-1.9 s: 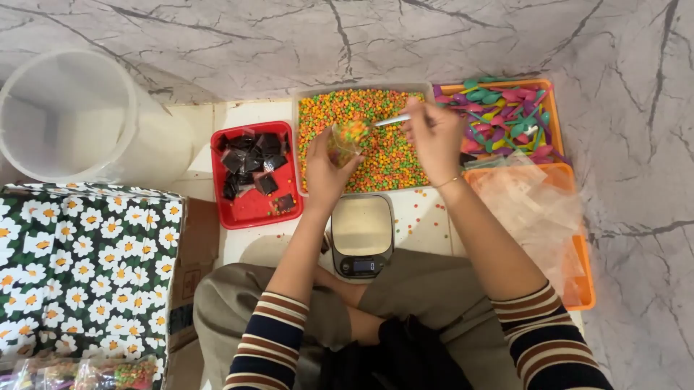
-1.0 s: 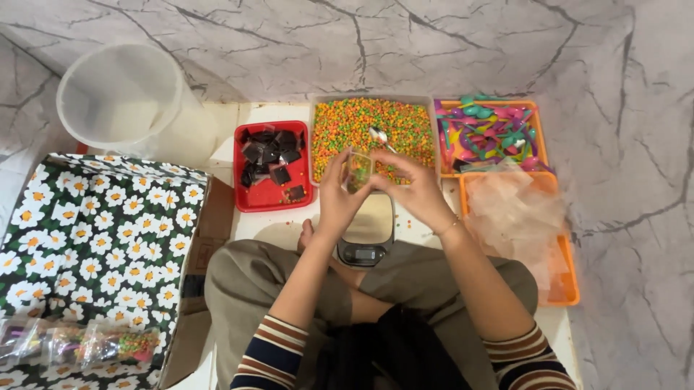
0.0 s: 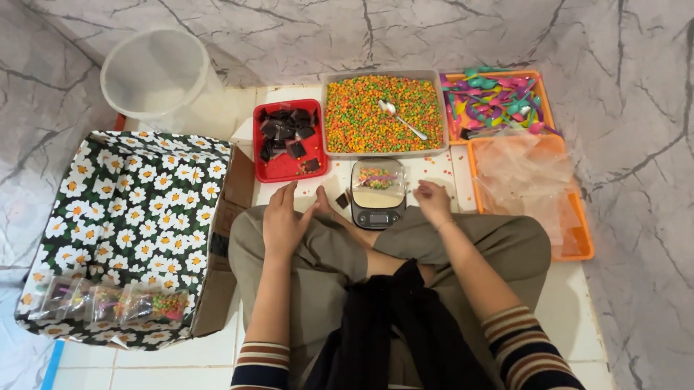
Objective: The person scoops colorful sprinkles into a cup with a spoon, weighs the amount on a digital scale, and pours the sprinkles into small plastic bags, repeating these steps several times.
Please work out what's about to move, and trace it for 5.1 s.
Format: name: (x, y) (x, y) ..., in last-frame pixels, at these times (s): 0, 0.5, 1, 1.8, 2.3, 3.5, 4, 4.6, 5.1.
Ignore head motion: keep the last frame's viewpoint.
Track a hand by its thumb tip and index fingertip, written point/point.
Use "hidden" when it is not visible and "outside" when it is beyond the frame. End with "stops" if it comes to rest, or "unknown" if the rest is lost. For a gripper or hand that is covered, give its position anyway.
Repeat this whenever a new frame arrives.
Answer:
small clear zip bag with purple spoon: (381, 180) (381, 180) (381, 180) (320, 165) (245, 158) (311, 172) (372, 192) (425, 225) (432, 229)
dark chocolate sachet: hidden hidden hidden hidden (301, 152) (305, 156) (364, 192) hidden hidden
left hand: (320, 205)/(296, 181) (315, 204)/(298, 186) (315, 202)/(300, 186) (332, 176)/(307, 133) (268, 161)/(227, 132) (329, 170)/(300, 130) (388, 195)/(374, 152) (425, 213)/(425, 210) (415, 206)/(417, 204)
right hand: (414, 192)/(419, 183) (450, 189)/(451, 183) (415, 183)/(419, 178) (322, 165)/(323, 161) (303, 173)/(300, 162) (313, 184)/(314, 166) (372, 202)/(372, 190) (429, 236)/(437, 232) (444, 225)/(452, 211)

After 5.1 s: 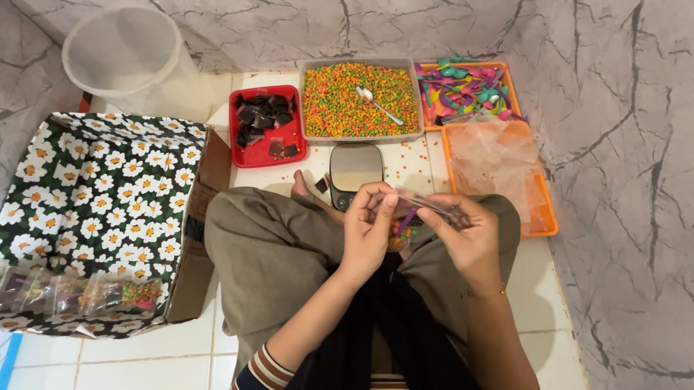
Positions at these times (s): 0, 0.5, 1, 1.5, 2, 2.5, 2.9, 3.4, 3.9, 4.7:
small clear zip bag with purple spoon: (410, 220) (408, 219) (406, 219) (402, 219) (401, 219) (394, 218) (391, 218) (383, 223) (92, 303) (112, 308)
left hand: (393, 197)/(396, 195) (412, 207)/(406, 197) (408, 207)/(408, 201) (401, 209)/(400, 203) (390, 197)/(404, 203) (383, 201)/(385, 199) (383, 201)/(386, 199) (381, 214)/(377, 209) (68, 296)/(66, 293) (158, 239)/(142, 229)
right hand: (421, 216)/(429, 201) (421, 214)/(427, 207) (411, 212)/(417, 208) (416, 210)/(419, 204) (420, 206)/(420, 202) (410, 202)/(409, 197) (400, 207)/(401, 199) (394, 213)/(394, 209) (426, 195)/(426, 180) (473, 206)/(475, 200)

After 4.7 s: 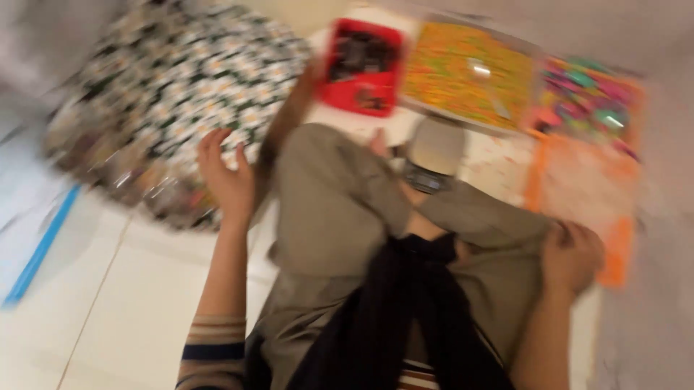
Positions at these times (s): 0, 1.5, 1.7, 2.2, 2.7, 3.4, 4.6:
small clear zip bag with pink spoon: hidden (623, 156) (595, 152) (565, 163) (561, 175) (547, 186) (585, 118)
left hand: (242, 148)/(231, 132) (567, 133)/(588, 99) (574, 137)/(578, 135) (556, 178)/(553, 178) (549, 203)/(538, 195) (542, 182)/(543, 183) (567, 145)/(612, 93)
right hand: (558, 229)/(563, 223) (629, 157)/(631, 153) (622, 166)/(620, 162) (566, 167)/(582, 160) (575, 184)/(572, 176) (540, 192)/(553, 185) (613, 111)/(617, 103)

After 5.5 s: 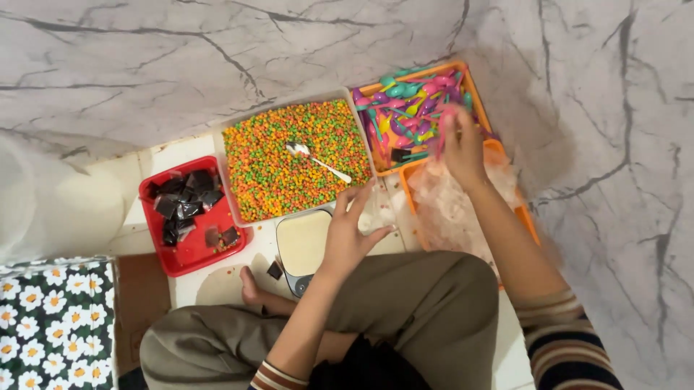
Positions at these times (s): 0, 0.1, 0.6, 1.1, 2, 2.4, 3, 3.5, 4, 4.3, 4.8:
metal spoon: (319, 163) (319, 163) (319, 163) (319, 163) (332, 177) (318, 150) (345, 155) (320, 146) (331, 150) (342, 167) (311, 138)
small clear zip bag with pink spoon: (376, 209) (376, 213) (381, 272) (358, 301) (247, 235) (248, 208) (255, 196) (262, 180) (257, 175) (256, 181) (268, 170)
small pink plastic spoon: (446, 126) (418, 162) (383, 273) (354, 302) (246, 247) (251, 216) (257, 205) (267, 190) hidden hidden hidden
left hand: (394, 233)/(374, 181) (392, 236)/(370, 185) (402, 297)/(376, 245) (382, 317)/(350, 269) (273, 245)/(235, 212) (277, 215)/(237, 183) (277, 210)/(245, 175) (278, 196)/(255, 163) (279, 189)/(248, 161) (276, 196)/(244, 163) (284, 185)/(253, 152)
right hand: (445, 117)/(443, 110) (424, 168)/(411, 148) (401, 270)/(395, 267) (373, 302)/(371, 290) (350, 197)/(358, 192) (331, 146)/(330, 154) (357, 144)/(353, 151) (344, 126)/(338, 132) (332, 139)/(337, 151) (353, 156)/(348, 161) (336, 120)/(328, 128)

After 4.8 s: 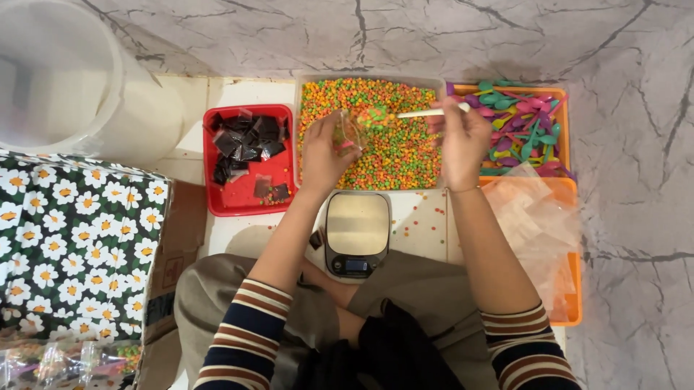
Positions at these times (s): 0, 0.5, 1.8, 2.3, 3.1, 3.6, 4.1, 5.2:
metal spoon: (412, 114) (426, 130) (415, 146) (425, 128) (410, 168) (403, 186) stops
small clear zip bag with pink spoon: (349, 133) (344, 136) (340, 133) (340, 136) (338, 156) (359, 230) (346, 270) (369, 234)
left hand: (360, 154)/(340, 111) (354, 150)/(341, 123) (358, 153)/(332, 118) (364, 161)/(333, 117) (363, 183)/(325, 139) (375, 260)/(354, 226) (360, 293)/(336, 261) (255, 300)/(258, 297)
right hand: (450, 102)/(436, 107) (440, 125)/(431, 134) (427, 140)/(419, 153) (464, 122)/(452, 125) (427, 178)/(438, 166) (373, 241)/(378, 226) (360, 323)/(370, 301) (427, 245)/(431, 231)

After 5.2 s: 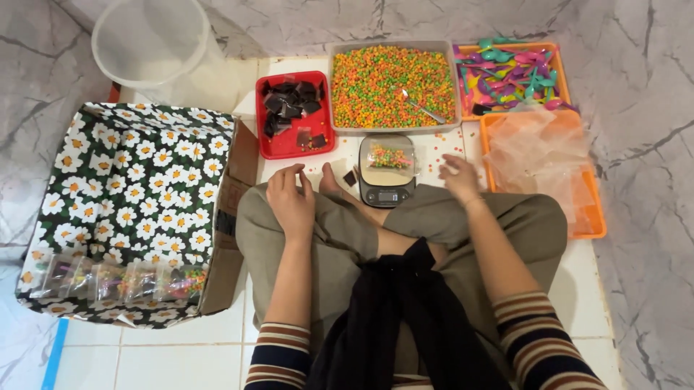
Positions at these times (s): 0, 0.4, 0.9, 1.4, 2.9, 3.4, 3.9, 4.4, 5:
small clear zip bag with pink spoon: (390, 158) (390, 158) (390, 158) (386, 148) (258, 144) (360, 151) (405, 177) (438, 213) (438, 216)
brown chocolate sachet: (304, 138) (304, 138) (304, 138) (304, 138) (299, 107) (376, 138) (407, 177) hidden hidden
left hand: (302, 175)/(304, 167) (302, 174)/(305, 168) (298, 176)/(301, 169) (320, 174)/(312, 159) (282, 159)/(243, 124) (382, 167)/(353, 119) (420, 188)/(403, 160) (433, 214)/(430, 190) (436, 202)/(438, 199)
right hand: (442, 166)/(445, 156) (518, 165)/(518, 156) (437, 180)/(441, 167) (401, 150)/(405, 148) (306, 108)/(311, 103) (383, 138)/(388, 137) (415, 181)/(405, 191) (446, 210)/(466, 179) (450, 208)/(455, 199)

